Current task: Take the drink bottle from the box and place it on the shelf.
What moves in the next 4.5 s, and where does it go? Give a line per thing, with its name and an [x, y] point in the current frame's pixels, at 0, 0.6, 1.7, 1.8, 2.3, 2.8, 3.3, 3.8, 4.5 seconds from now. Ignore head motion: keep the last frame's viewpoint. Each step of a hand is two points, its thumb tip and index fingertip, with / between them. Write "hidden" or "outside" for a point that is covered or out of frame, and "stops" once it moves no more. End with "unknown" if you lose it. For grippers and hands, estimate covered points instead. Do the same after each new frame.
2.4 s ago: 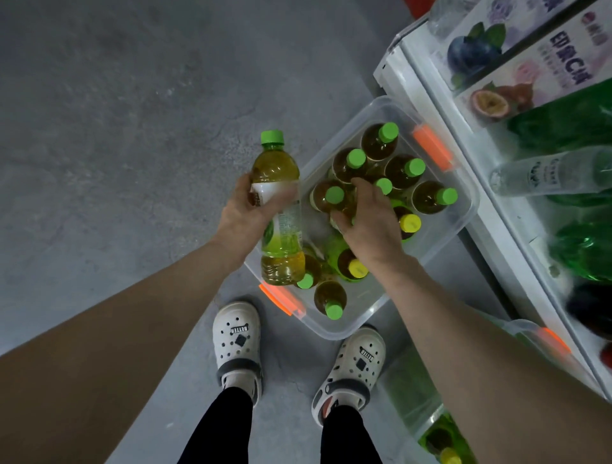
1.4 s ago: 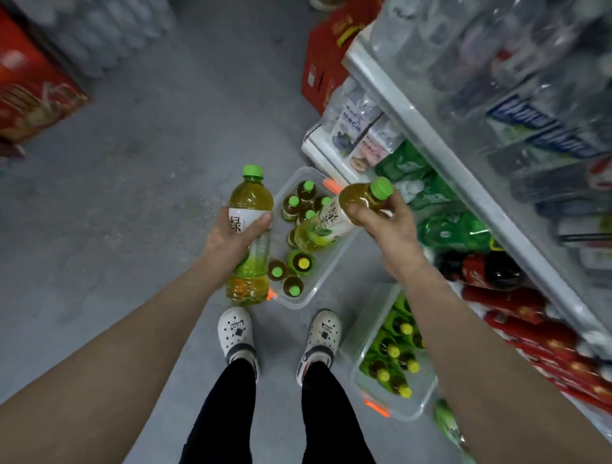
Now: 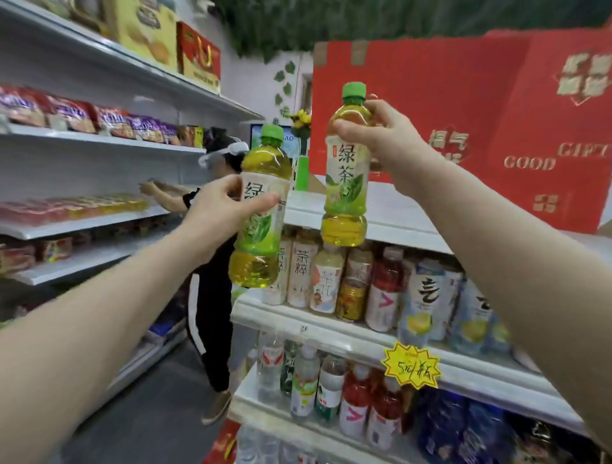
green tea bottle with green cap: [261, 209] [264, 151] [295, 161] stops
green tea bottle with green cap: [348, 166] [306, 158] [313, 165] stops
left hand: [279, 198]/[270, 188] [279, 137]/[271, 136] [295, 166]/[274, 137] [292, 177]/[279, 147] [313, 277]/[320, 238] [307, 445]/[320, 406] outside outside outside
right hand: [335, 127]/[349, 111] [296, 132]/[308, 124] [331, 145]/[334, 132] [336, 158]/[340, 141] [360, 279]/[376, 249] outside outside outside outside

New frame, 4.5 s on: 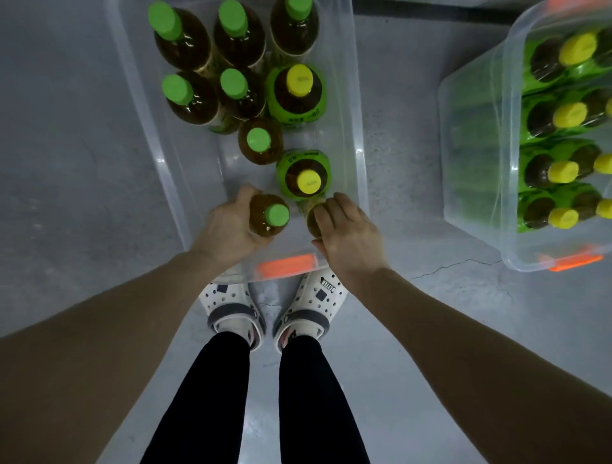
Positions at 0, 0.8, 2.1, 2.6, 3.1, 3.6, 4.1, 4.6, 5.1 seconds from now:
green tea bottle with green cap: [267, 215] [212, 214] hidden hidden hidden hidden hidden hidden hidden
green tea bottle with green cap: [319, 218] [362, 250] hidden hidden hidden hidden hidden hidden hidden
left hand: [275, 235]/[257, 195] [247, 252]/[193, 196] unknown
right hand: [323, 242]/[327, 214] [378, 291]/[396, 252] unknown

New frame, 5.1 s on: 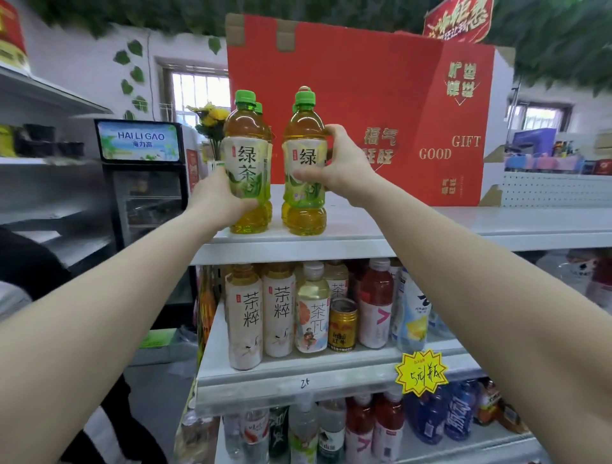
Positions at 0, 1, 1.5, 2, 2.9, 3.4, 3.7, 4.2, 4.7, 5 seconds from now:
green tea bottle with green cap: [247, 165] [267, 170] stops
left hand: [261, 201]/[241, 179] [280, 232]/[251, 199] [347, 412]/[329, 361] outside outside outside outside outside outside outside
right hand: [292, 175]/[318, 132] [362, 179]/[363, 131] [427, 382]/[415, 332] outside outside outside outside outside outside outside

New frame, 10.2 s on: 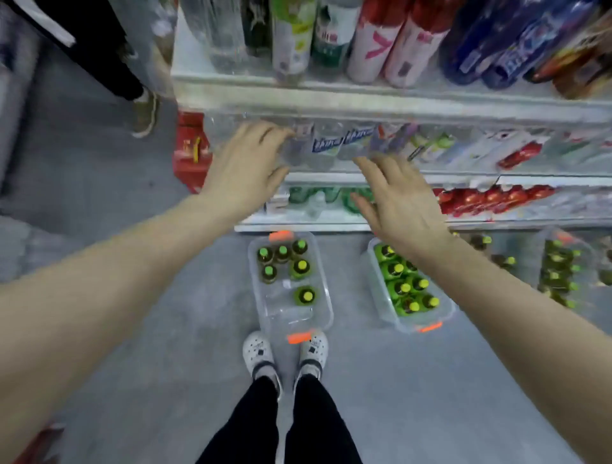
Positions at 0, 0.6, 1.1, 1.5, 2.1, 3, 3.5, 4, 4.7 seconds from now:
green tea bottle with green cap: [269, 274] [269, 274] [265, 270] [267, 263] [247, 271] [250, 270] [263, 232] outside hidden
green tea bottle with green cap: [265, 255] [265, 255] [265, 255] [265, 255] [251, 253] [280, 258] [381, 234] outside hidden
left hand: [283, 169]/[282, 135] [264, 296]/[260, 281] [261, 301]/[259, 285] [269, 290]/[260, 274] [258, 278]/[246, 275] [262, 272]/[248, 273] [286, 225]/[261, 212] [425, 8]/outside unknown
right hand: [356, 192]/[365, 161] [300, 286]/[299, 271] [267, 274]/[270, 260] [277, 261]/[278, 258] [260, 263]/[265, 245] [293, 269]/[305, 251] [373, 195]/[378, 183] outside unknown

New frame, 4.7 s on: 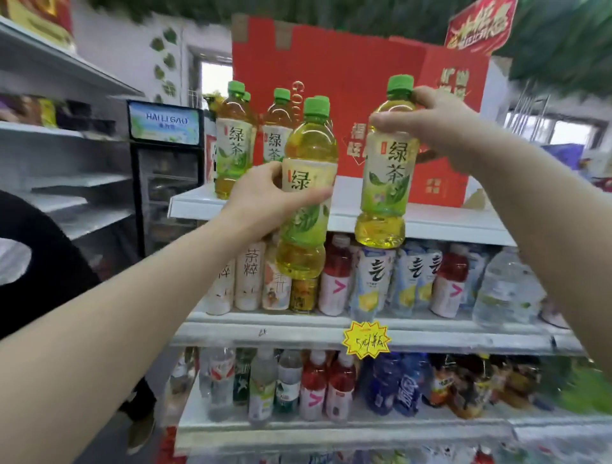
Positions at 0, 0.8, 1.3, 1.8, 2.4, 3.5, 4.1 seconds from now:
green tea bottle with green cap: [308, 188] [306, 151] [343, 149] [355, 158] [350, 158] hidden hidden
green tea bottle with green cap: [390, 163] [344, 159] [366, 162] hidden hidden hidden hidden
left hand: [332, 191]/[311, 179] [327, 146]/[309, 141] [369, 144]/[344, 141] [324, 163]/[315, 123] [317, 181]/[319, 132] [288, 391]/[291, 365] outside
right hand: [370, 117]/[383, 110] [333, 131]/[353, 113] [358, 82]/[356, 83] [351, 130]/[361, 103] [346, 132]/[356, 99] [349, 416]/[356, 390] outside

